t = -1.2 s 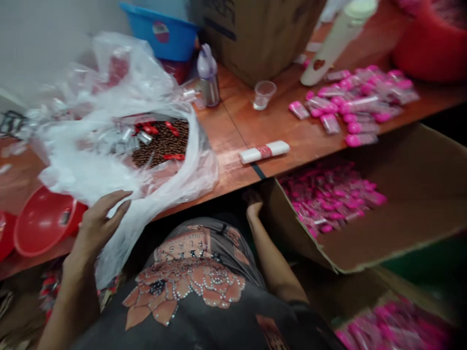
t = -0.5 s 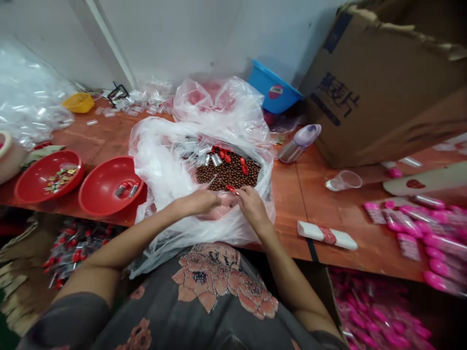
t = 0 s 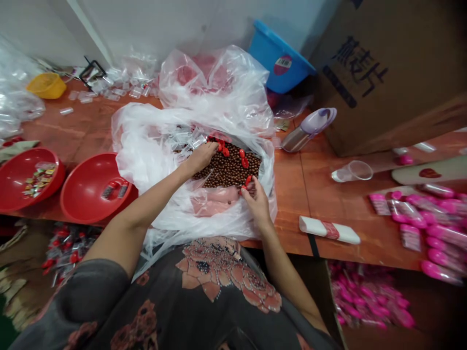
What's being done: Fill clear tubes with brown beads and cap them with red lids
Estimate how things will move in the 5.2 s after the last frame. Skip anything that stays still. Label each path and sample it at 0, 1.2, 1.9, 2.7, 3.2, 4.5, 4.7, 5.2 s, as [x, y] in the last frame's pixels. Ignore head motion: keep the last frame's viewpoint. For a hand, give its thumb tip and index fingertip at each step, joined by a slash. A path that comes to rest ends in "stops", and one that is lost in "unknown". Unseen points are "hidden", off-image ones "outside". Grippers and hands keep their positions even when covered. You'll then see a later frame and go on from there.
clear plastic tube: hidden [235, 170] [237, 167] [230, 186] [231, 187] [222, 195] [224, 198] [220, 201]
red plastic lid: [248, 181] [249, 196] [250, 184] [236, 180] [240, 181] [224, 187] [224, 189] [220, 190]
left hand: [214, 154]/[221, 151] [240, 174]/[238, 164] [239, 172]/[237, 159] [233, 193]/[237, 181] [230, 195]/[235, 184] [217, 176]/[230, 181] [220, 175]/[231, 188] [220, 180]/[226, 197]
right hand: [244, 189]/[251, 175] [243, 195]/[247, 194] [252, 189]/[251, 178] [242, 187]/[236, 175] [240, 188]/[239, 173] [220, 201]/[223, 178] [215, 206]/[221, 180] [209, 210]/[217, 190]

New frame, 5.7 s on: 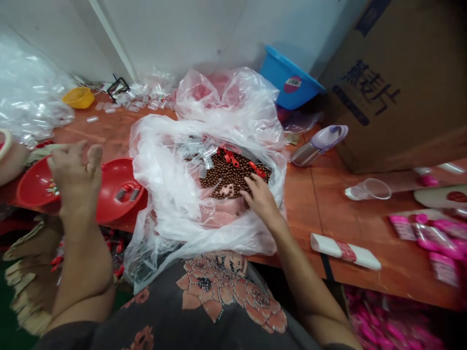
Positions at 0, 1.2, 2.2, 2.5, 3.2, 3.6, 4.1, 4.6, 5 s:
clear plastic tube: hidden [238, 178] [238, 179] [233, 185] [233, 192] [231, 197] [228, 206] [225, 208] [224, 206]
red plastic lid: [258, 171] [251, 197] [260, 201] [260, 196] [248, 191] [239, 190] [230, 197] [228, 197] [226, 197]
left hand: [192, 166]/[193, 162] [245, 176]/[241, 173] [242, 179]/[241, 171] [235, 190]/[233, 179] [227, 199]/[229, 189] [231, 203]/[233, 193] [227, 192]/[232, 196] [224, 189]/[234, 194] [223, 189]/[230, 195]
right hand: [243, 190]/[242, 177] [258, 184]/[256, 180] [259, 200]/[262, 191] [260, 196]/[259, 184] [241, 196]/[239, 182] [240, 196]/[234, 180] [222, 213]/[222, 190] [230, 202]/[229, 192] [216, 214]/[223, 191]

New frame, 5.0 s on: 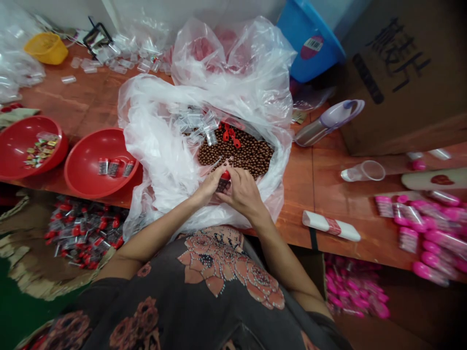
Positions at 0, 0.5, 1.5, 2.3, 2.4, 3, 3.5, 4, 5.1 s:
clear plastic tube: [223, 185] [137, 142] [105, 153] stops
red plastic lid: [225, 175] [144, 139] [116, 154] stops
clear plastic tube: hidden hidden [217, 149] [237, 150] [238, 149] [234, 158] [231, 169] [229, 171] [225, 172]
red plastic lid: [236, 141] [236, 141] [266, 161] [260, 181] [261, 183] [272, 174] [267, 155] [258, 156] [232, 165]
left hand: [225, 165]/[231, 172] [135, 127]/[147, 125] [224, 146]/[229, 143] [250, 144]/[240, 138] [249, 143]/[242, 137] [246, 156]/[243, 147] [235, 174]/[240, 161] [230, 173]/[236, 165] [232, 176]/[236, 168]
right hand: [216, 190]/[225, 167] [214, 183]/[216, 159] [259, 162]/[262, 159] [257, 177]/[259, 174] [257, 177]/[259, 174] [271, 170]/[272, 166] [258, 158]/[265, 150] [250, 161]/[250, 155] [236, 174]/[234, 161]

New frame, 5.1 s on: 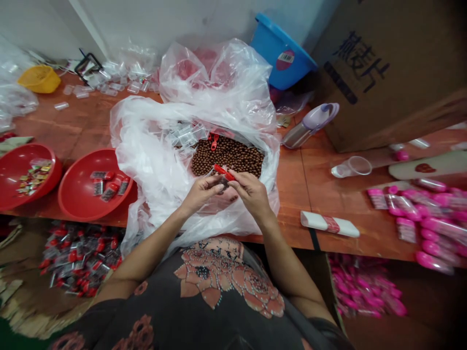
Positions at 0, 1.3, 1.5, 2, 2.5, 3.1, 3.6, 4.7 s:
clear plastic tube: [220, 181] [209, 199] [143, 170] [107, 193] stops
red plastic lid: [225, 174] [210, 188] [145, 161] [114, 189] stops
clear plastic tube: hidden hidden hidden hidden [200, 157] [199, 160] [217, 156] [229, 176]
red plastic lid: [214, 141] [214, 141] [214, 141] [212, 138] [234, 159] [248, 180] [239, 195] [237, 170]
left hand: [225, 186]/[229, 177] [210, 176]/[220, 174] [128, 148]/[144, 145] [196, 155]/[198, 153] [203, 161]/[208, 153] [201, 160]/[197, 156] [221, 158]/[220, 155] [230, 182]/[235, 174]
right hand: [228, 183]/[225, 171] [204, 206]/[203, 182] [209, 191]/[211, 164] [211, 152]/[208, 143] [233, 163]/[235, 157] [241, 181]/[246, 181] [240, 197]/[239, 197] [242, 174]/[237, 166]

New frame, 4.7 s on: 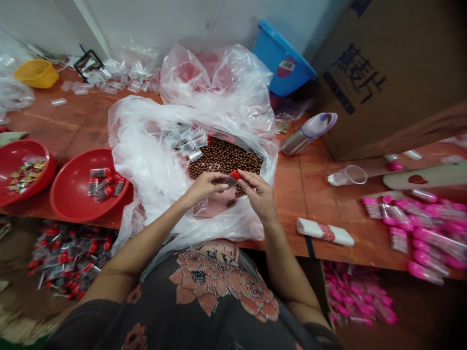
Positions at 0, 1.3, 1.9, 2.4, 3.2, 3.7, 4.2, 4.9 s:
clear plastic tube: [227, 181] [214, 191] [212, 187] [210, 186] [217, 194] stops
red plastic lid: [236, 175] [224, 184] [231, 186] [230, 182] [221, 185] [213, 178] [221, 186] [220, 190]
left hand: [228, 187]/[233, 179] [214, 175]/[226, 175] [213, 167]/[226, 169] [205, 165]/[218, 178] [217, 176]/[226, 194] [215, 175]/[226, 196] [217, 177]/[226, 198] [211, 174]/[228, 201]
right hand: [240, 180]/[235, 171] [230, 173]/[226, 170] [237, 181]/[233, 176] [231, 188]/[229, 182] [224, 190]/[220, 180] [222, 195]/[216, 178] [225, 201]/[224, 182] [228, 196]/[222, 188]

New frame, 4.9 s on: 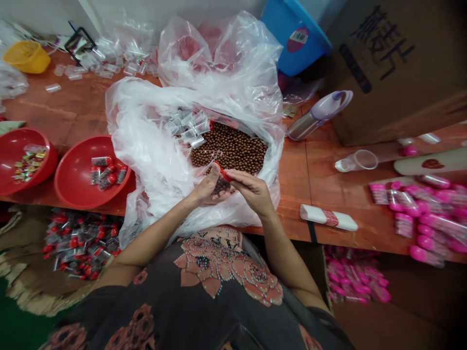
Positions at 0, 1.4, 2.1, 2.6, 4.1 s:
clear plastic tube: [221, 184] [221, 183] [218, 183] [221, 188] [90, 177]
red plastic lid: [223, 173] [222, 169] [221, 168] [217, 168] [99, 172]
left hand: [214, 159]/[231, 187] [212, 156]/[237, 167] [216, 159]/[233, 174] [226, 175]/[234, 180] unknown
right hand: [232, 182]/[225, 174] [231, 182]/[226, 171] [214, 193]/[219, 170] [215, 195]/[221, 162] [212, 164]/[206, 158]

